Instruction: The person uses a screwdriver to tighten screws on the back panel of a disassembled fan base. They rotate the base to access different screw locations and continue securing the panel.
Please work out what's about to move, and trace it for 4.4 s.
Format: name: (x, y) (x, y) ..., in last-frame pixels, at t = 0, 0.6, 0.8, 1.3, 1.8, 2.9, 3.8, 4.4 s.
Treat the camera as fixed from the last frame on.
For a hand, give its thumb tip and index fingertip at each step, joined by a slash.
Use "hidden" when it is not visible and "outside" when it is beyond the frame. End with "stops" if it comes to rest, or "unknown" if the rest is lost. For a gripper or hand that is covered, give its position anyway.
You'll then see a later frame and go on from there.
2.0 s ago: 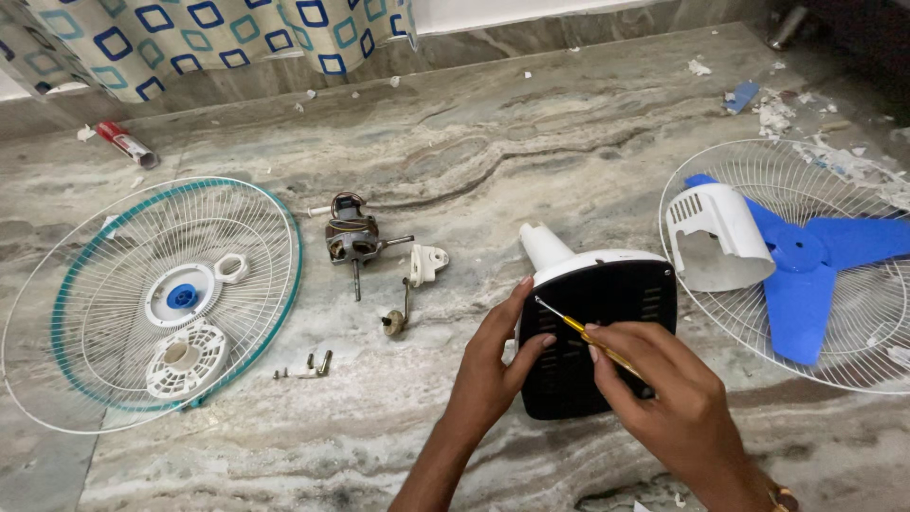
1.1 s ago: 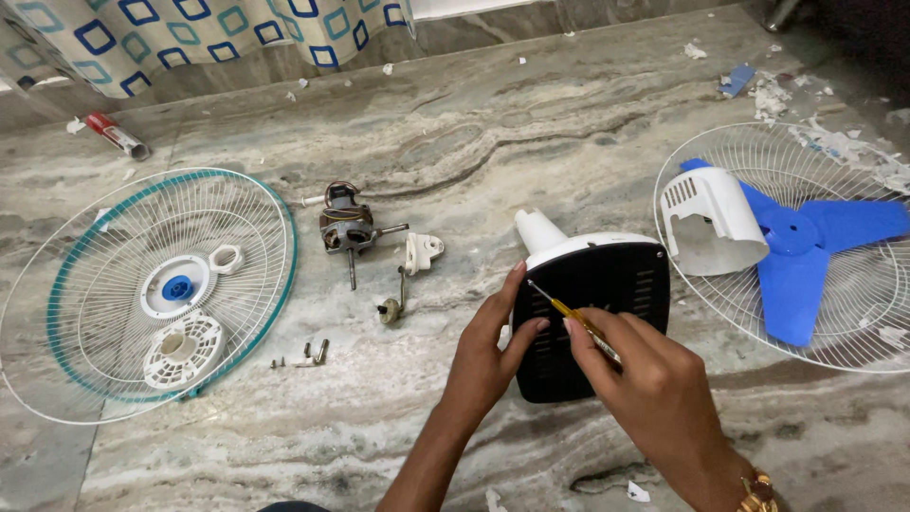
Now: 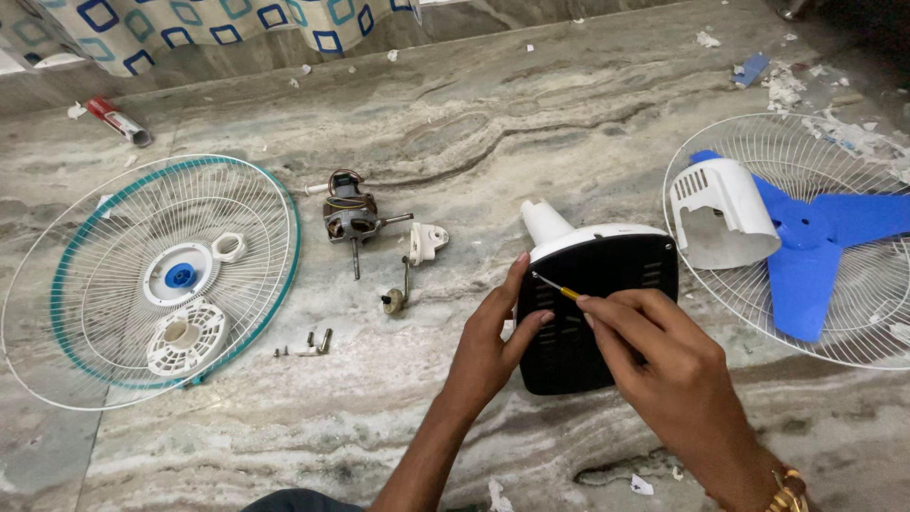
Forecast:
yellow-handled screwdriver: (583, 303) (570, 306) (577, 316) (607, 304) (585, 322) (584, 318) (591, 314) (575, 307)
right hand: (596, 330)/(586, 299) (580, 340)/(573, 302) (576, 336)/(583, 303) (604, 315)/(608, 287) (581, 339)/(583, 305) (573, 326)/(586, 302) (590, 328)/(590, 295) (585, 339)/(581, 303)

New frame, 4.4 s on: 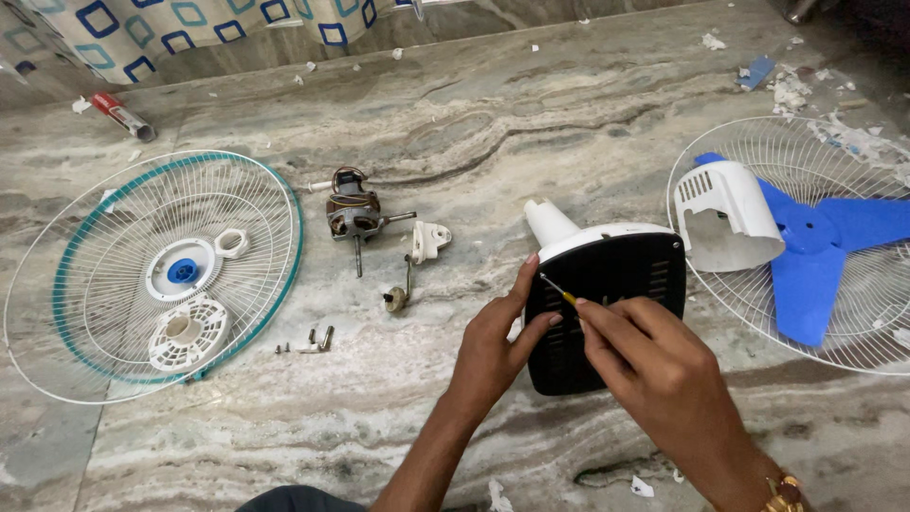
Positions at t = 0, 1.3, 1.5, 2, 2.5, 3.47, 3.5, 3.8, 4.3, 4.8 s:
yellow-handled screwdriver: (580, 309) (596, 321) (592, 321) (589, 319) (580, 318) (594, 318) (594, 318) (616, 309) (581, 310) (580, 309)
right hand: (590, 340)/(586, 305) (593, 335)/(594, 305) (591, 337)/(590, 305) (590, 341)/(589, 308) (583, 344)/(581, 312) (588, 320)/(603, 315) (589, 322)/(603, 315) (607, 318)/(617, 293) (590, 338)/(583, 307) (591, 339)/(579, 305)

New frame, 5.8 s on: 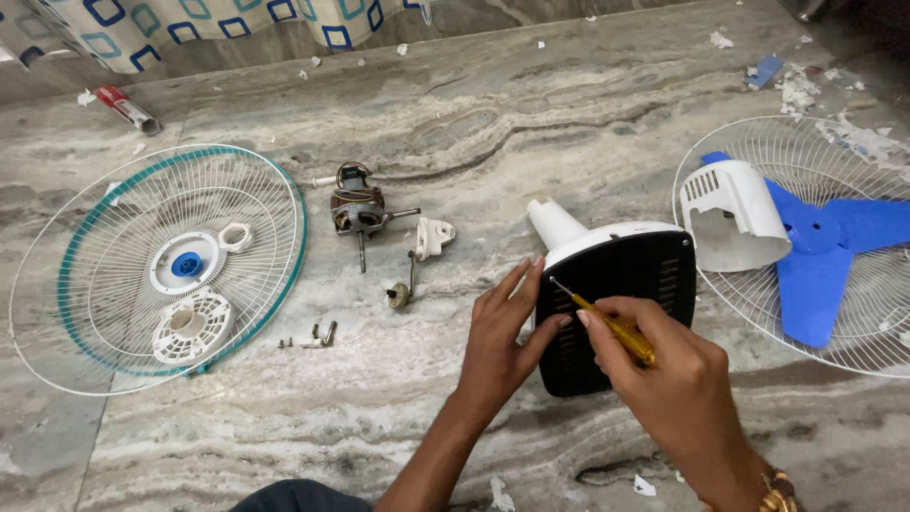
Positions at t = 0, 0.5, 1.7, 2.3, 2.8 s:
right hand: (591, 327)/(601, 301) (612, 322)/(621, 291) (588, 339)/(592, 304) (602, 315)/(609, 297) (597, 327)/(606, 303)

